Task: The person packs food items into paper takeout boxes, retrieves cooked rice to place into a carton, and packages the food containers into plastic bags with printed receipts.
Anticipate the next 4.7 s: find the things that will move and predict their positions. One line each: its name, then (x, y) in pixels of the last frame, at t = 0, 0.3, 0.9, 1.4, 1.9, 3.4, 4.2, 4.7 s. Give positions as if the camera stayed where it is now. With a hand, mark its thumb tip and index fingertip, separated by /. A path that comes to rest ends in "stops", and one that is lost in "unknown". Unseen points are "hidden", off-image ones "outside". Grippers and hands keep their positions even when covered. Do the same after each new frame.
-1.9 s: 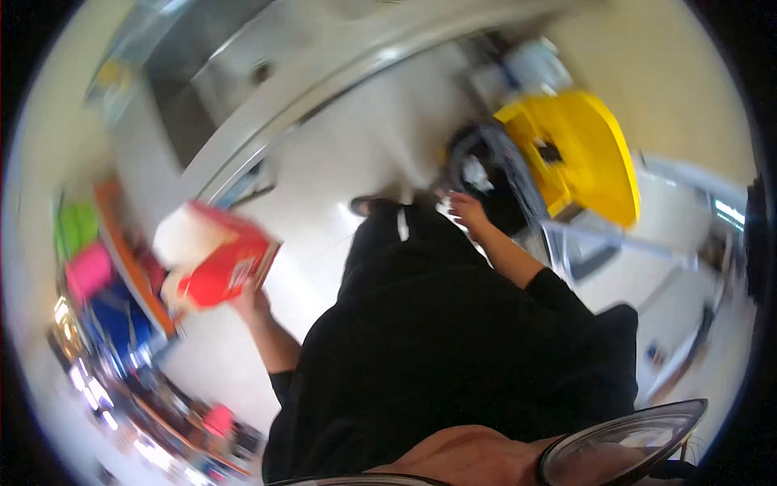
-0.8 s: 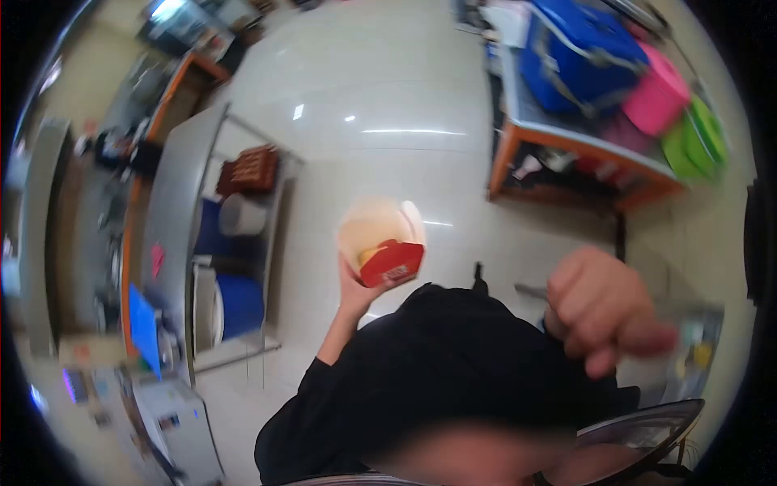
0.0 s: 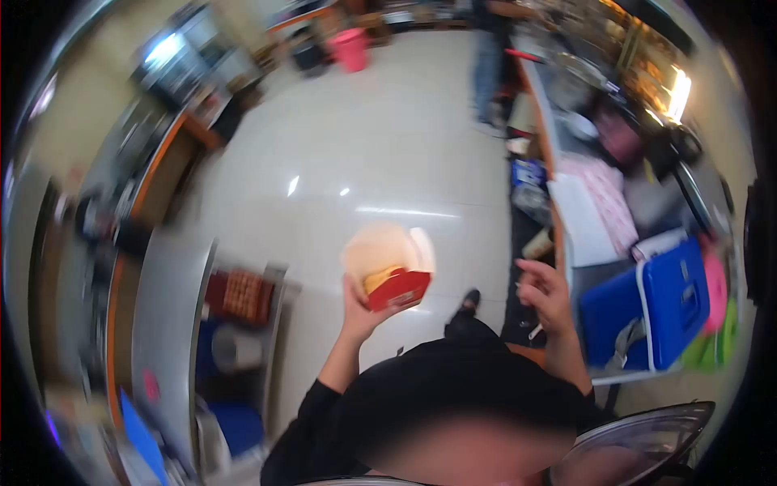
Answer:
red paper takeout carton: (388, 269) (419, 168) (439, 49) (537, 32) (520, 20) hidden hidden hidden
glass refrigerator door: (216, 58) (216, 58) (216, 58) (216, 58) (216, 58) (216, 58) (214, 44) (200, 54)
left hand: (398, 306)/(366, 264) (429, 197)/(410, 174) (423, 59)/(417, 49) (405, 51)/(400, 55) (363, 122)/(358, 128) (248, 104)/(246, 108) (223, 82)/(221, 85) (207, 46)/(201, 47)
right hand: (522, 289)/(518, 265) (468, 190)/(465, 153) (434, 59)/(449, 56) (525, 37)/(544, 43) (507, 31)/(524, 32) (258, 42)/(258, 36) (224, 35)/(226, 30) (233, 55)/(232, 54)

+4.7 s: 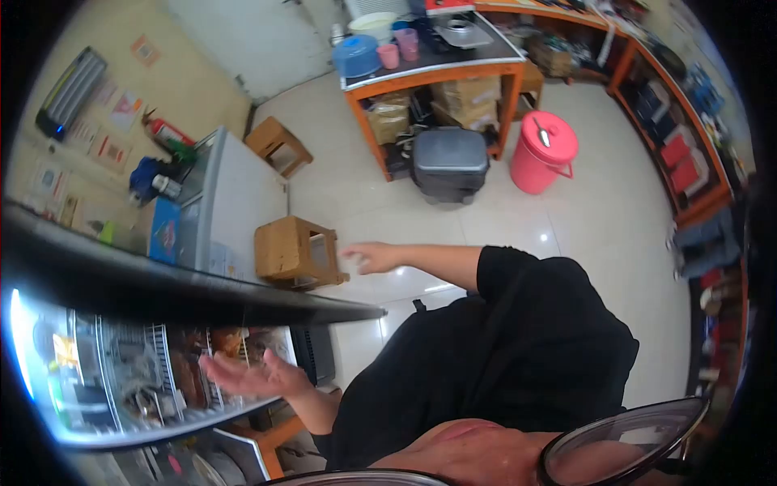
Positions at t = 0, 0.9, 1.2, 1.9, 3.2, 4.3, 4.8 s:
glass refrigerator door: (170, 286) (198, 294) hidden hidden hidden hidden hidden
white, green and orange takeout box: hidden hidden hidden (711, 127) (711, 127) (705, 113) (702, 110)
left hand: (262, 349)/(209, 366) (270, 322)/(245, 330) (364, 276)/(341, 271) (530, 161)/(523, 155) (642, 94)/(639, 96) (703, 111)/(701, 112) (696, 106)/(696, 108)
right hand: (368, 274)/(345, 256) (541, 317)/(540, 312) (583, 315)/(582, 312) (638, 246)/(637, 245) (704, 137)/(704, 136) (713, 131)/(715, 132) (706, 113)/(704, 108)

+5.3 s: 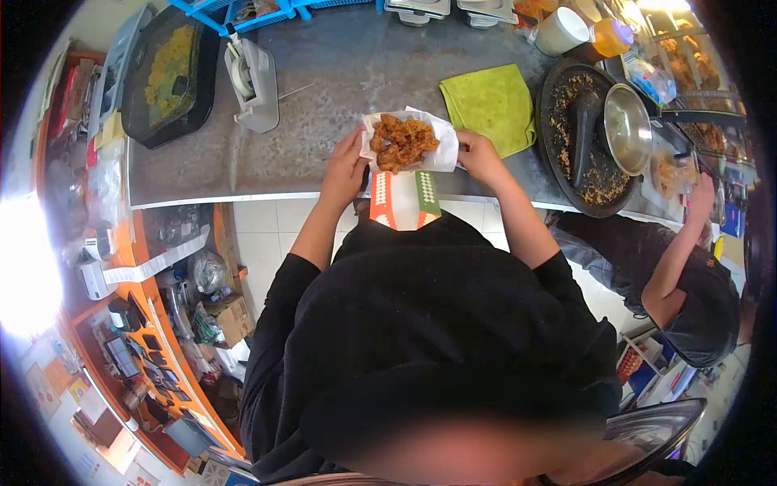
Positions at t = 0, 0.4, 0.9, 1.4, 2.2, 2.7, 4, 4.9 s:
white, green and orange takeout box: (403, 177) (408, 177) (412, 181) (409, 164) (394, 156) (334, 187) (211, 182) (244, 191)
short printed receipt: (475, 166) (475, 166) (475, 166) (475, 166) (475, 166) (387, 130) (265, 92) (314, 77)
left hand: (366, 159)/(364, 134) (389, 161)/(389, 127) (386, 211)/(407, 198) (378, 167)/(371, 163) (396, 141)/(385, 124) (302, 174)/(281, 168) (232, 187)/(170, 167) (246, 183)/(184, 182)
right hand: (453, 154)/(449, 143) (434, 152)/(418, 120) (454, 193)/(428, 181) (437, 176)/(452, 166) (417, 135)/(404, 131) (408, 153)/(394, 136) (220, 160)/(223, 161) (338, 74)/(344, 52)

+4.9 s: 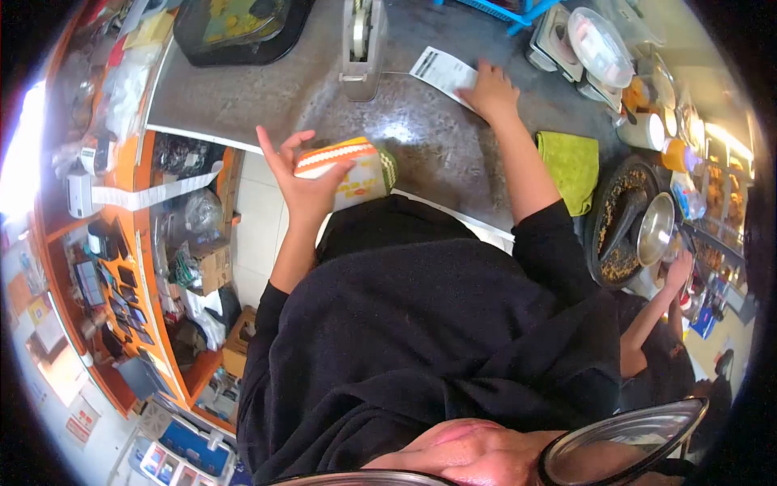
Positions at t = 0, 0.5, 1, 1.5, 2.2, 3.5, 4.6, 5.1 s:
white, green and orange takeout box: (345, 173) (210, 139) (248, 105) (238, 101) stops
short printed receipt: (446, 75) (302, 128) (287, 119) (296, 124) (296, 124) hidden hidden hidden
long printed receipt strip: (155, 193) (155, 193) (155, 193) (155, 193) (155, 193) (155, 193) (146, 186) (140, 188)
left hand: (346, 162)/(261, 131) (181, 137)/(162, 152) (230, 85)/(198, 85) (209, 181)/(195, 181) (243, 249)/(243, 248) (116, 206)/(118, 210) (86, 232)/(84, 214) (91, 240)/(88, 222)
right hand: (462, 81)/(475, 63) (317, 146)/(327, 132) (293, 121)/(313, 90) (324, 121)/(327, 118) (315, 114)/(317, 110) (100, 198)/(102, 198) (95, 224)/(92, 211) (83, 227)/(78, 222)

